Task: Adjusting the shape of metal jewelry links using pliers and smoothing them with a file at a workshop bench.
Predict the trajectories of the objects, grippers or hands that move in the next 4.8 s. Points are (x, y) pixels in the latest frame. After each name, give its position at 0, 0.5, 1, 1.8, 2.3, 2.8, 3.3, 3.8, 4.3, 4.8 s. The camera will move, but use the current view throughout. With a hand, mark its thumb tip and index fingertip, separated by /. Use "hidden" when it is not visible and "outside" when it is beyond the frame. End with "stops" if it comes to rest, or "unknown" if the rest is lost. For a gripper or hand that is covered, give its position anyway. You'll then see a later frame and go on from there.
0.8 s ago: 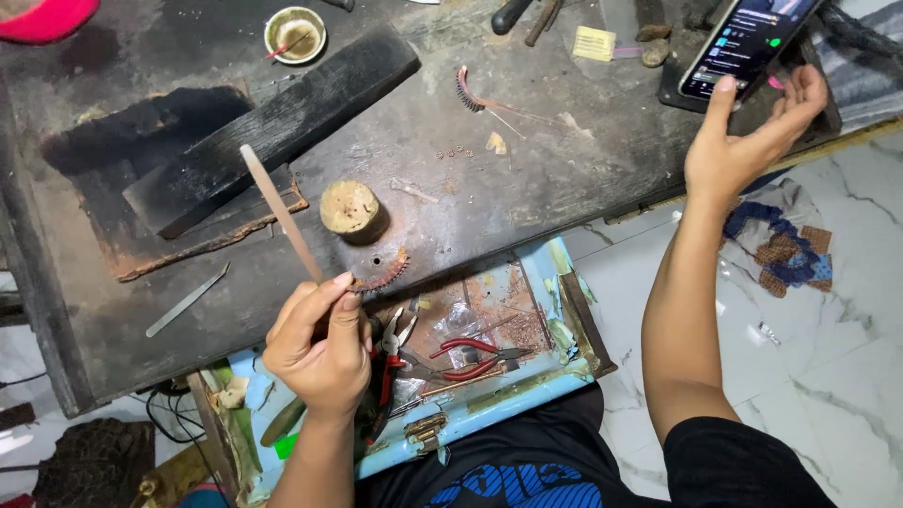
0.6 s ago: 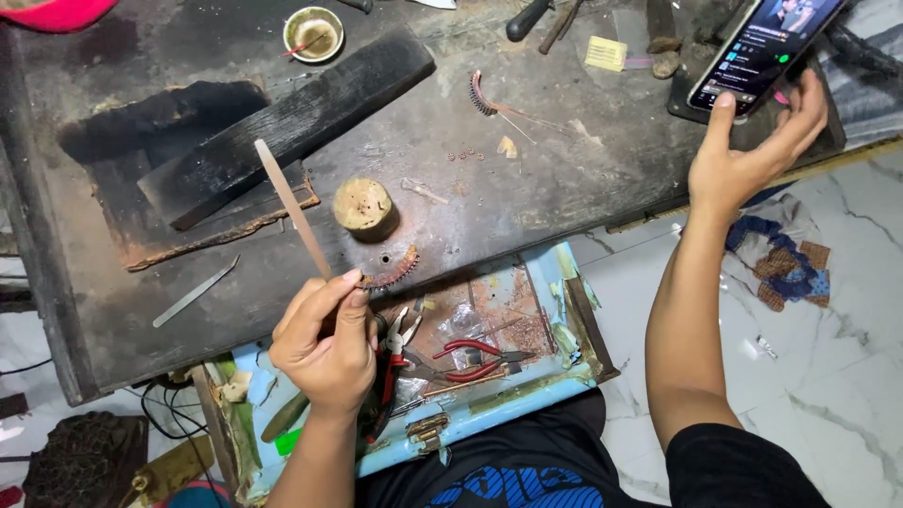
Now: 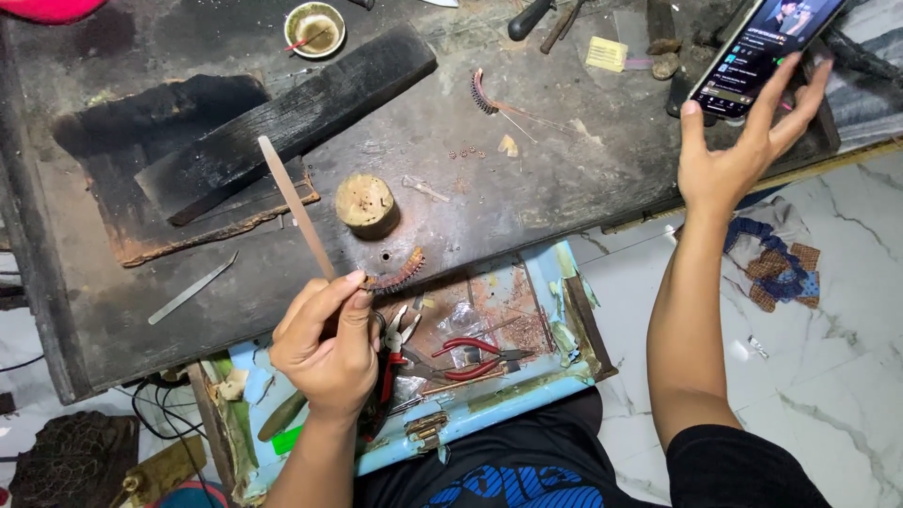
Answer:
long flat metal file: (303, 222) (312, 221) (314, 220) (310, 221) (308, 221) (339, 226) (341, 217) (365, 218) stops
curved copper link jewelry piece: (402, 277) (407, 276) (410, 278) (406, 275) (404, 279) (397, 304) (411, 243) (398, 224) (405, 212) (400, 209)
left hand: (364, 289)/(359, 279) (368, 289)/(366, 278) (371, 289)/(368, 278) (367, 288)/(363, 276) (363, 285)/(363, 278) (378, 294)/(377, 287) (355, 272)/(326, 235) (372, 269)/(360, 239) stops
right hand: (692, 93)/(792, 59) (694, 100)/(746, 60) (686, 97)/(750, 58) (673, 79)/(782, 31) (597, 170)/(582, 183) (418, 309)/(379, 282) (403, 247)/(406, 222) (405, 234)/(407, 202) (405, 219)/(408, 199) (392, 216)/(396, 190)

